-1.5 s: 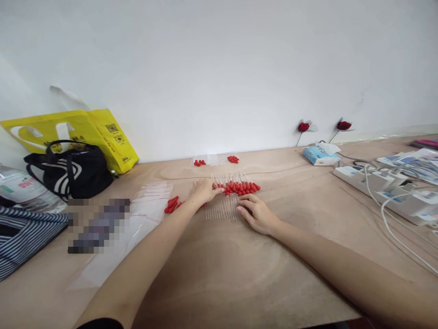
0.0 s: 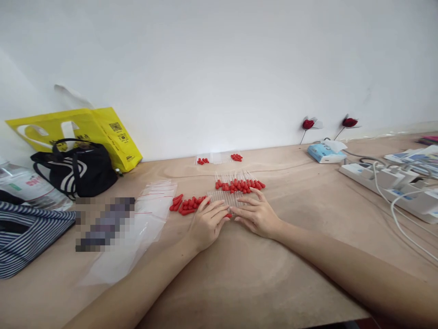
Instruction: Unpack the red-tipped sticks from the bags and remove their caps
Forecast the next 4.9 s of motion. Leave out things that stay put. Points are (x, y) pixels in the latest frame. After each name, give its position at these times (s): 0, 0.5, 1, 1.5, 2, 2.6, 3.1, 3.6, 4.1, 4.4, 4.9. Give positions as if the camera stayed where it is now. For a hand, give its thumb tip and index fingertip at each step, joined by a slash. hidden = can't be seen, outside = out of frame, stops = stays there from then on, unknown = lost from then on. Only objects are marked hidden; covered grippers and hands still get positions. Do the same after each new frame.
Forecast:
red rubber cap: (228, 217) (230, 219) (217, 213) (181, 196) (179, 197) hidden hidden hidden hidden hidden hidden
clear glass dropper tube: (237, 216) (239, 219) (246, 209) (250, 197) (245, 207) hidden hidden hidden hidden hidden hidden
red rubber cap: hidden hidden hidden hidden (218, 186) (224, 185) (221, 216) (224, 218) (228, 221) (227, 222) (186, 196)
clear glass dropper tube: hidden hidden hidden hidden hidden (223, 177) (236, 211) (236, 217) (237, 220) (236, 222) (250, 193)
left hand: (226, 216)/(232, 213) (224, 220)/(229, 224) (217, 216)/(223, 218) (179, 197)/(179, 195) (189, 193)/(186, 195) (229, 186)/(223, 189) (218, 220)/(217, 218) (226, 223)/(228, 213) (222, 222)/(228, 222) (221, 223)/(228, 224) (189, 196)/(192, 191)
right hand: (237, 218)/(228, 212) (241, 218)/(232, 221) (250, 212)/(239, 209) (259, 203)/(250, 198) (247, 206)/(245, 208) (245, 207)/(241, 203) (240, 218)/(233, 199) (240, 217)/(228, 215) (238, 222)/(229, 221) (239, 222)/(230, 223) (257, 201)/(247, 195)

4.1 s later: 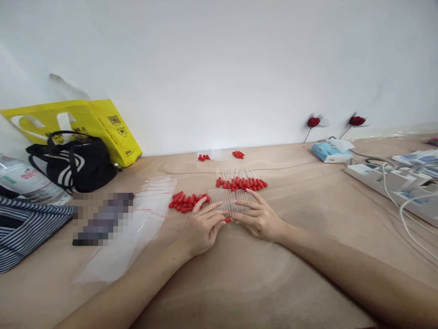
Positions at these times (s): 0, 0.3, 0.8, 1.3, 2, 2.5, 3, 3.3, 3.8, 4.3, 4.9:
red rubber cap: (228, 220) (228, 222) (186, 193) (176, 195) hidden hidden hidden hidden hidden hidden hidden
clear glass dropper tube: (237, 220) (237, 221) (252, 192) (249, 204) hidden hidden hidden hidden hidden hidden hidden
red rubber cap: hidden hidden hidden (218, 185) (219, 182) (204, 184) (225, 218) (225, 218) (227, 223) (194, 196) (162, 196)
clear glass dropper tube: hidden hidden hidden hidden (218, 174) (213, 170) (235, 215) (234, 217) (237, 222) (251, 193) (251, 204)
left hand: (222, 221)/(228, 222) (221, 223)/(228, 224) (189, 194)/(192, 188) (184, 191)/(182, 192) (220, 179)/(214, 187) (202, 185)/(200, 187) (222, 221)/(220, 224) (224, 219)/(229, 213) (222, 222)/(229, 224) (192, 198)/(196, 193) (174, 191)/(171, 195)
right hand: (239, 222)/(230, 221) (240, 222)/(230, 223) (259, 200)/(248, 194) (253, 204)/(249, 206) (244, 210)/(242, 199) (254, 198)/(251, 192) (237, 218)/(232, 212) (238, 218)/(230, 214) (241, 222)/(230, 223) (260, 199)/(250, 194) (257, 202)/(252, 203)

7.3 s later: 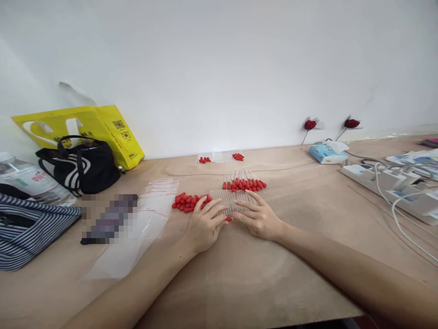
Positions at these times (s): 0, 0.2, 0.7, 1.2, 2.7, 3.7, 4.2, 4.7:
red rubber cap: (229, 219) (228, 219) (228, 219) (188, 185) hidden hidden hidden hidden
clear glass dropper tube: (237, 218) (237, 219) (237, 218) (255, 192) hidden hidden hidden hidden
red rubber cap: hidden hidden hidden (224, 186) (221, 184) (212, 209) (225, 213) (226, 215)
clear glass dropper tube: hidden hidden hidden hidden (221, 175) (228, 200) (233, 213) (235, 215)
left hand: (226, 219)/(228, 221) (224, 219)/(227, 222) (226, 219)/(227, 222) (191, 188)/(193, 184) (220, 180)/(217, 185) (211, 209)/(210, 212) (222, 215)/(221, 217) (224, 217)/(229, 215)
right hand: (242, 218)/(233, 218) (242, 218)/(233, 218) (243, 217)/(233, 217) (264, 196)/(254, 192) (245, 231)/(246, 189) (241, 221)/(241, 185) (235, 215)/(232, 211) (235, 217)/(228, 214)

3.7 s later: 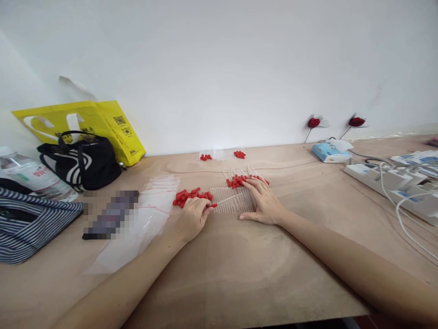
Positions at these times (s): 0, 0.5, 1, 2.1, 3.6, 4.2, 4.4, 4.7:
red rubber cap: (213, 207) (226, 211) (227, 213) (217, 217) hidden hidden hidden hidden
clear glass dropper tube: (229, 198) (234, 211) (236, 213) (245, 206) (254, 200) hidden hidden hidden
red rubber cap: hidden hidden hidden (229, 184) hidden (214, 172) (214, 187) (221, 212)
clear glass dropper tube: hidden hidden hidden hidden hidden (219, 159) (229, 181) (232, 212)
left hand: (211, 207)/(210, 209) (223, 213)/(221, 215) (225, 215)/(229, 213) (214, 216)/(219, 219) (220, 180)/(216, 183) (217, 169)/(215, 170) (216, 187)/(214, 188) (222, 214)/(219, 215)
right hand: (241, 219)/(242, 183) (236, 213)/(233, 209) (236, 215)/(228, 212) (252, 208)/(241, 204) (254, 196)/(251, 197) (257, 194)/(254, 193) (255, 196)/(253, 185) (237, 216)/(231, 205)

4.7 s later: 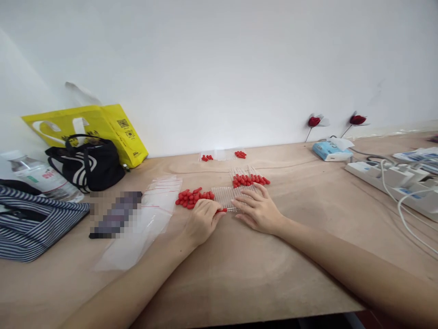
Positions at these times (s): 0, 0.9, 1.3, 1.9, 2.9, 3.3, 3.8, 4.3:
red rubber cap: (223, 210) (229, 217) (230, 218) (210, 199) (185, 183) hidden hidden hidden
clear glass dropper tube: (233, 210) (238, 217) (238, 217) (254, 188) (259, 198) hidden hidden hidden
red rubber cap: hidden hidden hidden hidden hidden (235, 184) (235, 183) (224, 175)
clear glass dropper tube: hidden hidden hidden hidden hidden hidden (235, 173) (228, 160)
left hand: (224, 212)/(221, 213) (226, 217)/(230, 217) (225, 218)/(229, 222) (208, 204)/(215, 198) (195, 185)/(189, 187) (219, 177)/(213, 181) (237, 178)/(231, 179) (224, 171)/(223, 179)
right hand: (238, 215)/(233, 204) (238, 217)/(232, 217) (242, 218)/(234, 219) (261, 195)/(255, 192) (257, 194)/(256, 196) (264, 186)/(263, 190) (266, 186)/(264, 189) (262, 195)/(259, 197)

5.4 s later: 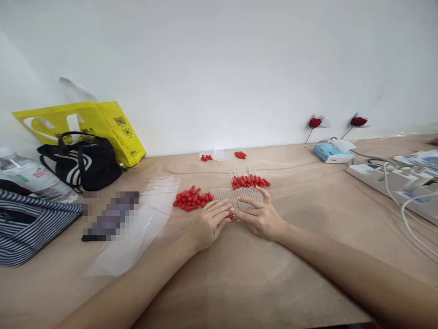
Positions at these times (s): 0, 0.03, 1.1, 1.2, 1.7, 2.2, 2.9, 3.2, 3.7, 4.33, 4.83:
red rubber cap: (230, 217) (230, 217) (185, 192) (179, 190) hidden hidden hidden hidden hidden hidden hidden
clear glass dropper tube: (238, 217) (238, 217) (266, 191) (267, 192) (262, 201) hidden hidden hidden hidden hidden hidden
red rubber cap: hidden hidden hidden hidden (235, 185) (235, 185) (223, 214) (224, 217) (228, 220) (194, 191) (181, 188)
clear glass dropper tube: hidden hidden hidden hidden hidden (235, 174) (236, 211) (236, 216) (238, 220) (264, 190) (265, 199)
left hand: (229, 219)/(234, 213) (228, 219)/(234, 213) (186, 196)/(189, 189) (185, 192)/(185, 185) (209, 184)/(204, 186) (237, 178)/(231, 183) (220, 216)/(218, 217) (226, 218)/(228, 211) (225, 221)/(230, 222) (192, 195)/(196, 186) (186, 186)/(182, 191)
right hand: (242, 217)/(230, 216) (242, 218)/(230, 217) (274, 196)/(264, 192) (273, 197)/(265, 193) (261, 198)/(258, 198) (266, 191)/(263, 196) (241, 215)/(234, 207) (241, 215)/(231, 215) (242, 219)/(230, 220) (270, 195)/(261, 189) (269, 198)/(262, 196)

